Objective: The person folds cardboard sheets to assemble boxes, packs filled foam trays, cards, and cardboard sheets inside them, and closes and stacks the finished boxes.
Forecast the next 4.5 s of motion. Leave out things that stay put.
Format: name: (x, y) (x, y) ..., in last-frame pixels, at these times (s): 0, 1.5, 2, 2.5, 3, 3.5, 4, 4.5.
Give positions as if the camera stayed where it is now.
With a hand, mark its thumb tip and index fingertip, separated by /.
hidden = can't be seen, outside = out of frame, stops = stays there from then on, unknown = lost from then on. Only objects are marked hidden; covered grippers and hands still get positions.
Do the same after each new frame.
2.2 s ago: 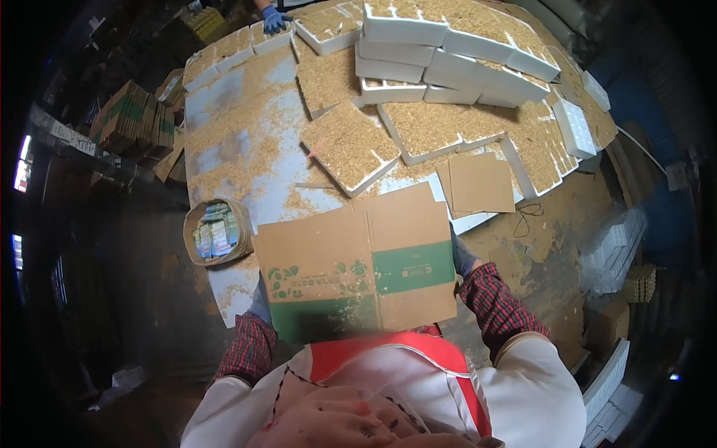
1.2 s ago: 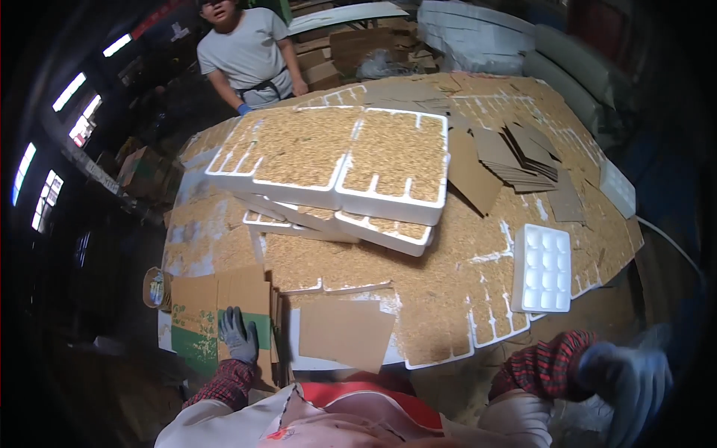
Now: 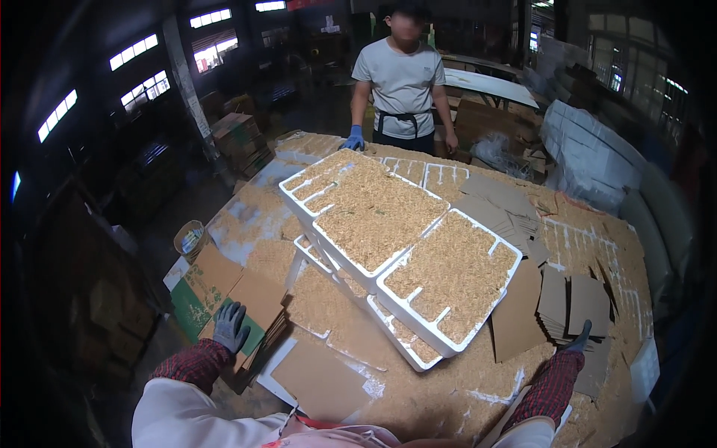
bunch of plain cardboard sheets: (574, 305) (388, 415) (301, 395) (314, 389) (282, 366) (328, 380) (353, 381) (371, 381)
right hand: (590, 318)/(582, 319) (440, 443)/(459, 423) (353, 439)/(359, 423) (364, 437)/(378, 423) (331, 417)/(362, 416) (350, 397)/(375, 436) (378, 430)/(395, 433) (417, 417)/(432, 422)

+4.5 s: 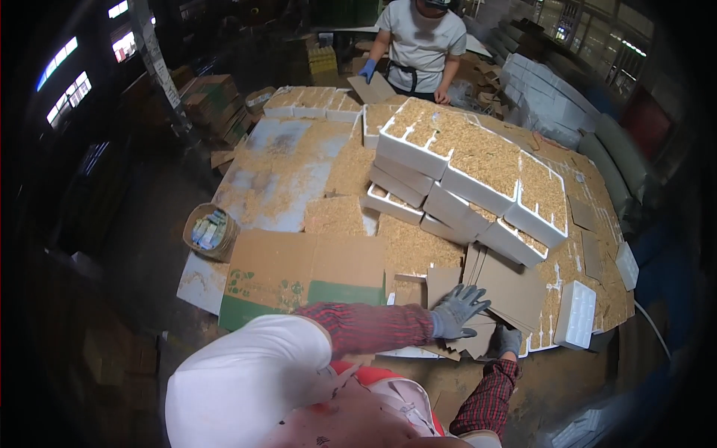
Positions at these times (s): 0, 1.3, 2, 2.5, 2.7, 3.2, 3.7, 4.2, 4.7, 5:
green-and-brown cardboard box: (305, 280) (271, 282) (293, 281) (285, 282) (304, 292) (299, 296) (300, 293) (314, 290) (317, 313) (308, 299)
white foam tray filled with husks: (540, 202) (540, 202) (540, 202) (540, 202) (540, 202) (544, 201) (554, 257) (504, 301) (307, 298) (313, 307)
left hand: (473, 335)/(487, 299) (227, 305)/(267, 275) (300, 301)/(317, 278) (243, 223)/(264, 229) (245, 246)/(263, 252) (248, 277)/(244, 252) (255, 270)/(252, 249) (271, 260)/(273, 244) (277, 257)/(284, 244) (221, 233)/(211, 222)
right hand: (502, 325)/(510, 326) (325, 215)/(382, 203) (334, 347)/(361, 287) (345, 252)/(360, 233) (355, 256)/(371, 256) (566, 216)/(554, 228) (573, 320)/(588, 294) (552, 339)/(540, 321) (378, 263)/(380, 259) (354, 304)/(363, 295)

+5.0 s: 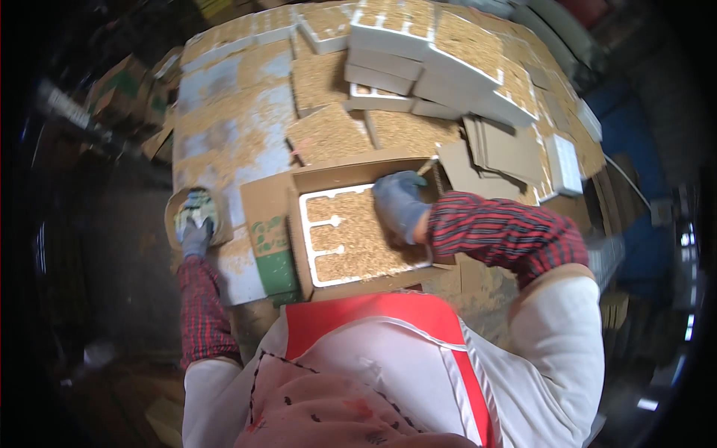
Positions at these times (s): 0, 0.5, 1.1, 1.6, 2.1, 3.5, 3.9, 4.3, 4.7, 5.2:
green-and-brown cardboard box: (367, 226) (367, 226) (367, 226) (367, 226) (367, 226) (202, 137) (237, 100) (224, 128) stops
green-and-brown cardboard box: hidden hidden hidden hidden hidden (281, 217) (281, 217) (306, 224) (321, 223) (326, 211)
small printed card: hidden hidden (198, 204) (230, 196) hidden hidden hidden hidden hidden hidden
plain cardboard sheet: (510, 151) (512, 151) (523, 156) (530, 151) (391, 228) (222, 125) stops
left hand: (208, 216)/(189, 212) (199, 218)/(197, 219) (197, 192)/(196, 192) (236, 208)/(216, 189) (353, 259)/(365, 227) (297, 254)/(277, 237) (301, 244)/(277, 229) (304, 257)/(266, 239) (272, 246)/(254, 228) (231, 259)/(260, 228)
right hand: (396, 211)/(400, 198) (518, 160)/(539, 162) (531, 197)/(535, 186) (539, 208)/(543, 203) (447, 240)/(455, 219) (232, 123)/(243, 118) (283, 91)/(293, 84) (318, 125)/(327, 117) (397, 218)/(409, 204) (391, 147)/(402, 130)

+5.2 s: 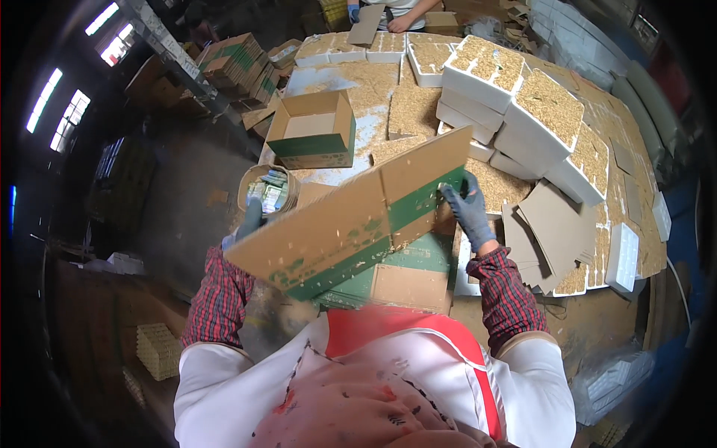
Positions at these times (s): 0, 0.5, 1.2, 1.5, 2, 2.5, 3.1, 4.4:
green-and-brown cardboard box: (358, 218) (374, 244) (349, 231) (362, 218) (367, 244) (343, 244) (344, 241) (353, 238)
white foam tray filled with husks: (398, 149) (398, 149) (398, 149) (398, 149) (398, 149) (397, 164) (405, 171) (354, 245)
left hand: (270, 234)/(305, 218) (333, 245)/(364, 230) (384, 236)/(396, 219) (335, 222)/(354, 221) (317, 223)/(323, 219) (300, 245)/(290, 217) (306, 244)/(293, 217) (271, 176)/(276, 167)
right hand: (445, 185)/(462, 172) (423, 173)/(457, 153) (418, 254)/(415, 207) (424, 237)/(451, 203) (414, 207)/(422, 195) (415, 190)/(430, 199) (424, 162)/(428, 156) (371, 222)/(368, 189)

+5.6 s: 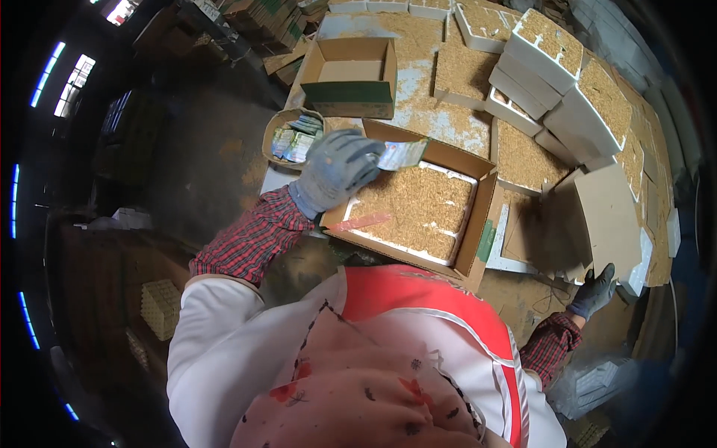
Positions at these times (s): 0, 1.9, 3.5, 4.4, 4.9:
green-and-brown cardboard box: (412, 202) (374, 65) (351, 55) stops
green-and-brown cardboard box: hidden (385, 203) (451, 188) (429, 206) (437, 202)
white foam tray filled with husks: (597, 106) (597, 106) (597, 106) (597, 106) (610, 122)
plain cardboard sheet: (607, 222) (361, 62) (349, 52) stops
left hand: (379, 177)/(378, 163) (345, 65)/(337, 40) (399, 142)/(379, 105) (350, 142)/(365, 142) (384, 171)/(372, 146)
right hand: (608, 268)/(615, 264) (409, 71)/(419, 70) (497, 200)/(499, 164) (485, 165)/(494, 160) (618, 145)/(607, 145)

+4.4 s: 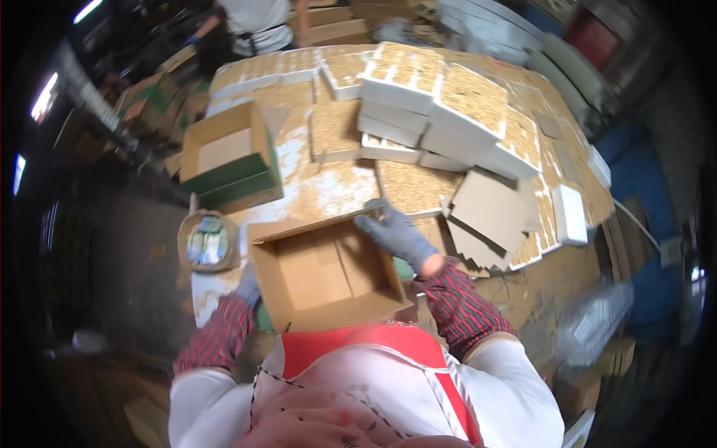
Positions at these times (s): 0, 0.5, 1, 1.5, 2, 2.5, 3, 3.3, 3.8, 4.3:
green-and-brown cardboard box: (330, 272) (339, 264) (336, 259) (348, 282) (340, 270) (340, 270) (340, 270) (340, 270) (353, 264) (307, 124)
white foam tray filled with husks: (469, 106) (483, 114) (477, 206) (344, 275) (341, 269) (342, 272) (342, 272) (342, 272) hidden hidden
small printed card: hidden hidden hidden hidden hidden (193, 244) (288, 230) hidden hidden hidden
plain cardboard sheet: (493, 207) (493, 207) (493, 207) (493, 207) (493, 207) (496, 211) (518, 197) (367, 263) (344, 268) (287, 138)
left hand: (249, 239)/(263, 233) (286, 254)/(270, 234) (281, 238)/(278, 225) (299, 237)/(300, 224) (204, 251)/(202, 246) (190, 251)/(187, 249) (275, 265)/(273, 253) (303, 282)/(308, 254) (282, 253)/(288, 241) (185, 179)/(201, 172)
right hand: (364, 218)/(376, 207) (499, 130)/(489, 135) (532, 224)/(520, 208) (398, 216)/(398, 217) (372, 248)/(375, 245) (507, 235)/(519, 239) (521, 251)/(534, 227) (415, 276)/(433, 242) (421, 254)/(429, 236) (369, 135)/(369, 128)

